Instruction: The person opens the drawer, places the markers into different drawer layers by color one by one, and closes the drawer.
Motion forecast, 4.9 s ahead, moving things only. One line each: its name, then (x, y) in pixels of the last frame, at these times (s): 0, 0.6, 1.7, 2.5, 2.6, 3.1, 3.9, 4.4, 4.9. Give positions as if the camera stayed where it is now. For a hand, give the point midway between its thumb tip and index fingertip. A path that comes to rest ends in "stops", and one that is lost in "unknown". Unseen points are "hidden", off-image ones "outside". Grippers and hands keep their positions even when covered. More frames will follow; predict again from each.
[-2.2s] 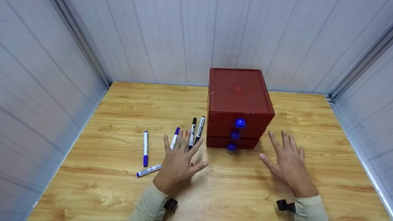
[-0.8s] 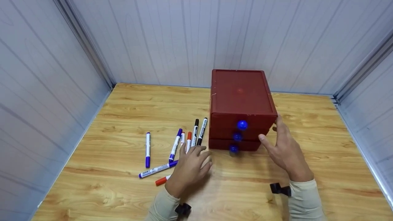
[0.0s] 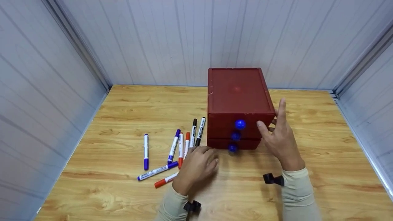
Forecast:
left hand: (215, 154) (220, 154) (227, 152) (233, 148) (233, 148) (233, 150) (233, 152) (233, 154) (235, 156)
right hand: (269, 111) (260, 116) stops

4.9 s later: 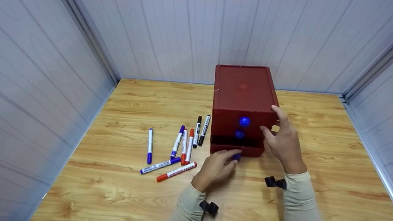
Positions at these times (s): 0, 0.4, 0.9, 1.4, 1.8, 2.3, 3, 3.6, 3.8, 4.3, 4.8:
dark red drawer with blue knob: (237, 148) (237, 150) (238, 152) (238, 154) (237, 155) (237, 157) (237, 160) (236, 163) stops
left hand: (237, 155) (237, 158) (237, 162) (238, 165) (238, 168) (237, 171) (237, 178) (236, 185) (236, 187) (233, 189) (224, 188)

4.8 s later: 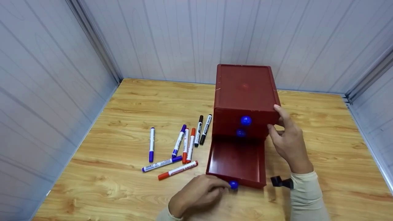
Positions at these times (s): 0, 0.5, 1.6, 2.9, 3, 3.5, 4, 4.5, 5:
white marker with red cap: (178, 170) (178, 170) (178, 170) (180, 170) (181, 170) (184, 170) (185, 176) (189, 176) (191, 174)
left hand: (225, 187) (206, 179) (191, 165) (190, 162) (190, 161) (189, 155) (188, 155) stops

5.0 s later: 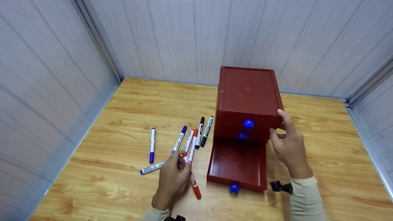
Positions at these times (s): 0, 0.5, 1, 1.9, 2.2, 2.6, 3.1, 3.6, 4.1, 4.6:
white marker with red cap: (192, 177) (195, 171) (205, 171) (218, 162) (222, 157) (229, 156) (236, 159) (242, 165) (243, 172) (243, 173)
left hand: (187, 156) (182, 154) (187, 155) (198, 156) (204, 153) (212, 151) (222, 153) (232, 159) (235, 164) (234, 164)

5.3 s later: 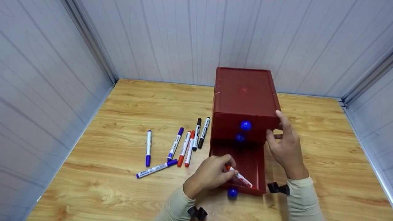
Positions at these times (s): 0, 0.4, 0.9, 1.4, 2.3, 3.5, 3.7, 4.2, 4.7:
left hand: (234, 169) (234, 168) (231, 162) (217, 153) (192, 146) stops

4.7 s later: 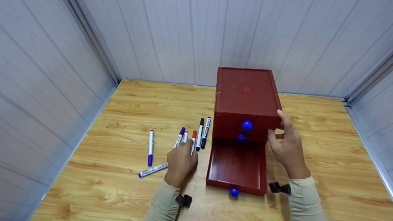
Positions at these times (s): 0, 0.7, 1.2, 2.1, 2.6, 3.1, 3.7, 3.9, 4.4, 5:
white marker with red cap: (192, 148) (192, 144) (193, 139) (199, 136) (200, 135) (202, 137) (218, 144) (229, 149) (239, 155) (241, 159)
left hand: (191, 147) (194, 142) (194, 137) (199, 137) (200, 139) (201, 143) (217, 151) (228, 157) (237, 162) (242, 167)

